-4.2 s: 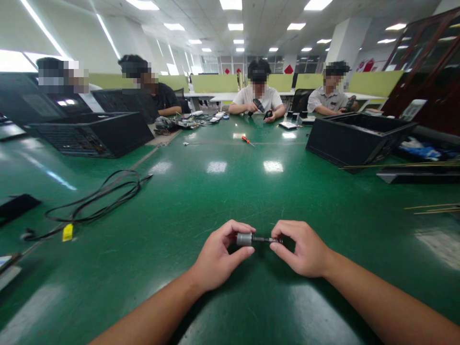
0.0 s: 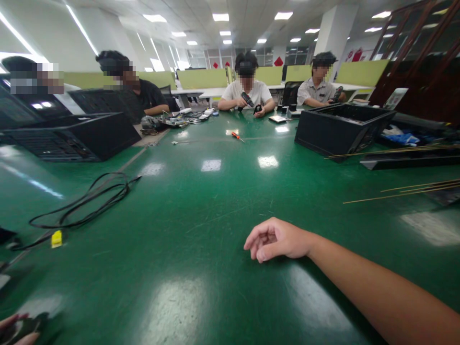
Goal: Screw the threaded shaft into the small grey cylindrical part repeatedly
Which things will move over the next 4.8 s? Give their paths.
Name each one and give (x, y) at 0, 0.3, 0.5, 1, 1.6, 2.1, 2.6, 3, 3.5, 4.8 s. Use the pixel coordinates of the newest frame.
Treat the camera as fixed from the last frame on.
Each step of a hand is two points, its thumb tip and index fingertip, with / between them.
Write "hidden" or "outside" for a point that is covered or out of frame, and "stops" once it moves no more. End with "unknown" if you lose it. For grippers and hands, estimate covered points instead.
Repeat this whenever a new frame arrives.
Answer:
small metal coil spring: hidden hidden (259, 239) (254, 231) (255, 235) stops
right hand: (257, 263)/(246, 250) (257, 247)/(245, 234) (262, 227)/(255, 219) (254, 243)/(250, 228) (254, 241)/(248, 236) (251, 244)/(247, 239) (251, 244)/(248, 241) stops

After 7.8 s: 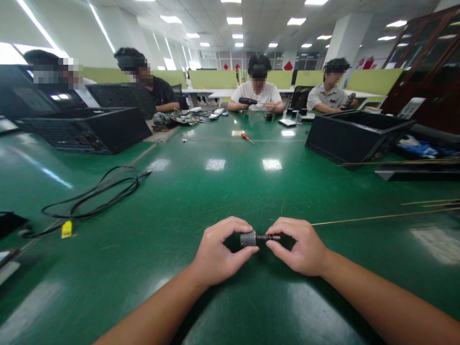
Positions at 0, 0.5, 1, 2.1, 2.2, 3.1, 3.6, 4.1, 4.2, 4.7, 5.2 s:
small metal coil spring: (270, 237) (271, 237) (272, 236) (273, 235) (274, 234) (275, 233) (276, 232) (278, 232) stops
right hand: (270, 244)/(268, 242) (270, 244)/(268, 241) (270, 243)/(268, 241) (273, 241)/(270, 239) (273, 240)/(270, 239) (274, 239)/(272, 238) (275, 238)/(273, 237) stops

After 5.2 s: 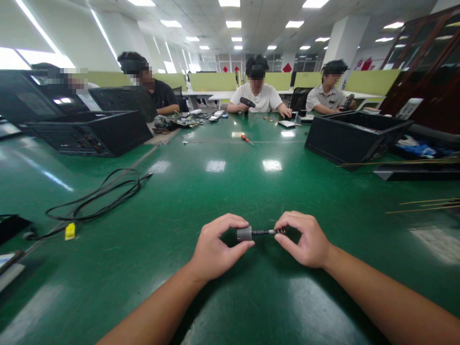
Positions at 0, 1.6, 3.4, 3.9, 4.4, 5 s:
right hand: (277, 236)/(277, 236) (273, 238)/(275, 238) (264, 250)/(253, 234) (263, 252)/(252, 236) (271, 243)/(260, 219) (270, 253)/(263, 235)

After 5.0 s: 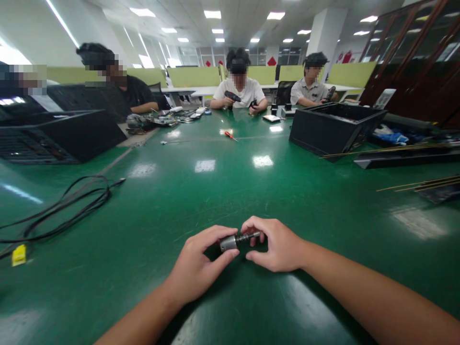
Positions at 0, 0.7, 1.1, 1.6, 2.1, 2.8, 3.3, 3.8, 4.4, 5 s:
right hand: (252, 257)/(244, 238) (249, 249)/(241, 237) (245, 250)/(241, 247) stops

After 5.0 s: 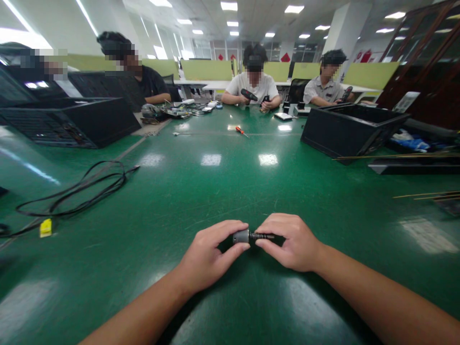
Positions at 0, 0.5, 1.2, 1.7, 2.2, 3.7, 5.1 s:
grey cylindrical part with threaded shaft: (241, 236) (241, 235) (240, 235) (239, 234) (239, 233) (236, 231) (234, 228)
small metal coil spring: (261, 236) (261, 234) (262, 234) (262, 233) (263, 232) (264, 229) (267, 228)
left hand: (244, 245)/(248, 230) (244, 244)/(247, 229) (243, 243)/(245, 228) (243, 243)/(245, 227) (242, 243)/(244, 226) (240, 240)/(242, 224) (238, 237)/(239, 221)
right hand: (259, 243)/(255, 241) (258, 243)/(255, 240) (259, 242)/(256, 239) (260, 240)/(257, 238) (262, 239)/(258, 237) (261, 236)/(260, 235) (263, 234)/(262, 233)

